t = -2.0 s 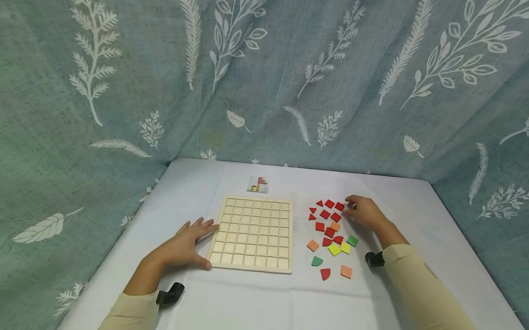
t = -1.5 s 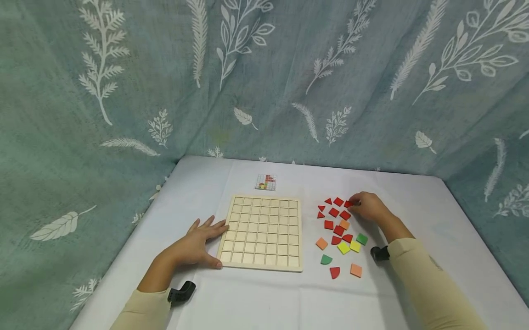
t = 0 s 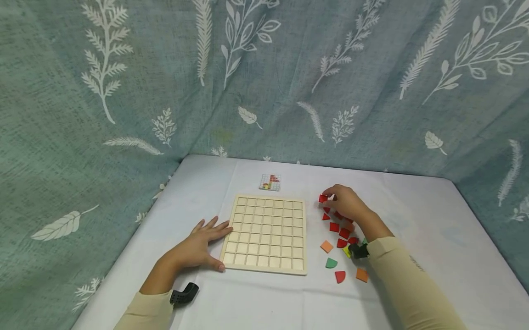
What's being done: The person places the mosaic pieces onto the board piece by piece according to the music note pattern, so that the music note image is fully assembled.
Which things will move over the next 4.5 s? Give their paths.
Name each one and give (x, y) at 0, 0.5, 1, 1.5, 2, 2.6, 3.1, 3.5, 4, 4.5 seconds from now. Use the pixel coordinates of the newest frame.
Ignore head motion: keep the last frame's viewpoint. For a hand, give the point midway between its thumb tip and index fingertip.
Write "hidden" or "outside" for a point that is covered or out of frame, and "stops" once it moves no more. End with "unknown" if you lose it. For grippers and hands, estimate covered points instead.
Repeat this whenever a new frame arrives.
red square tile: (323, 199) (302, 199) (288, 201) (276, 203) (272, 203) stops
right hand: (313, 200) (292, 200) (278, 202) (266, 204) (262, 204) stops

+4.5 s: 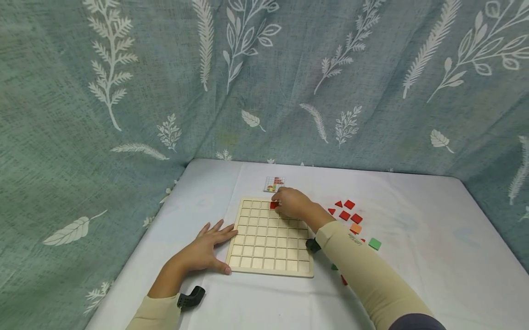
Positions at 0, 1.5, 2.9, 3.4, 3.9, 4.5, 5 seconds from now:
red triangle tile: (339, 204) (339, 204) (334, 202) (323, 201) (305, 202) (289, 204) (284, 204)
right hand: (264, 205) (329, 204) (323, 203) (312, 203) (294, 203) (278, 207) (272, 208)

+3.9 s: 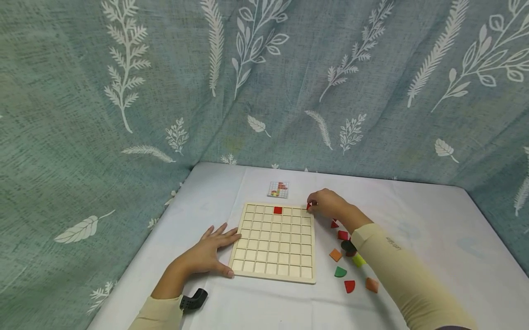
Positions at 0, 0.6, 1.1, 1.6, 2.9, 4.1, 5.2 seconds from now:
red triangle tile: (309, 207) (293, 208) (288, 209) stops
red square tile: (353, 211) (353, 211) (353, 211) (353, 211) hidden (351, 208) (333, 207)
right hand: (297, 208) (282, 212) (276, 212) (273, 211) (295, 207) (337, 210) (321, 209)

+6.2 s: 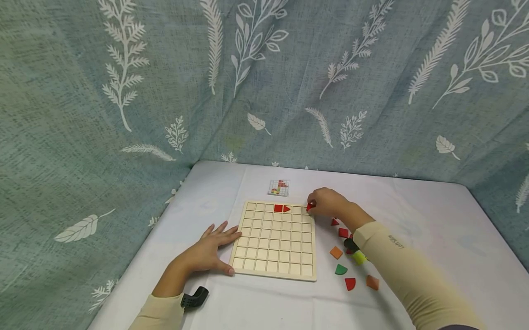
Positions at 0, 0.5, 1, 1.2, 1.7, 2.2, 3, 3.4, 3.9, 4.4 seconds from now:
red square tile: (310, 207) (299, 208) (289, 212) (286, 214) (278, 216) stops
right hand: (298, 209) (288, 210) (278, 214) (275, 216) (267, 219) (265, 219) (264, 220) (264, 217) (296, 208) (322, 209)

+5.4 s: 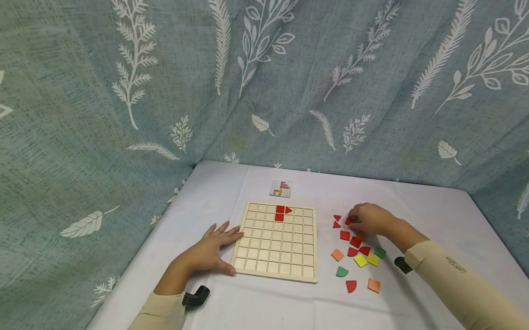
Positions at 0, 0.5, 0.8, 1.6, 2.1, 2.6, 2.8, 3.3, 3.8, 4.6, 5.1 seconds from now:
red square tile: (350, 221) (350, 217) (349, 218) (316, 213) (299, 217) (292, 218) stops
right hand: (338, 225) (337, 222) (336, 220) (303, 217) (288, 219) (281, 221) (279, 221) (277, 221) (276, 221) (284, 218) (306, 216)

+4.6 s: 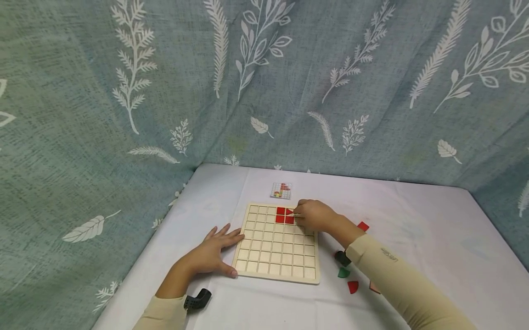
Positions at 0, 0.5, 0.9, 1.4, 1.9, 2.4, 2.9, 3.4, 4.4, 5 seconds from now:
red triangle tile: (336, 227) (336, 227) (336, 227) (337, 224) (330, 221) (318, 218) (306, 217) (299, 220) stops
right hand: (284, 219) (307, 217) (320, 222) (325, 227) (317, 225) (306, 222) (294, 221) (291, 222) stops

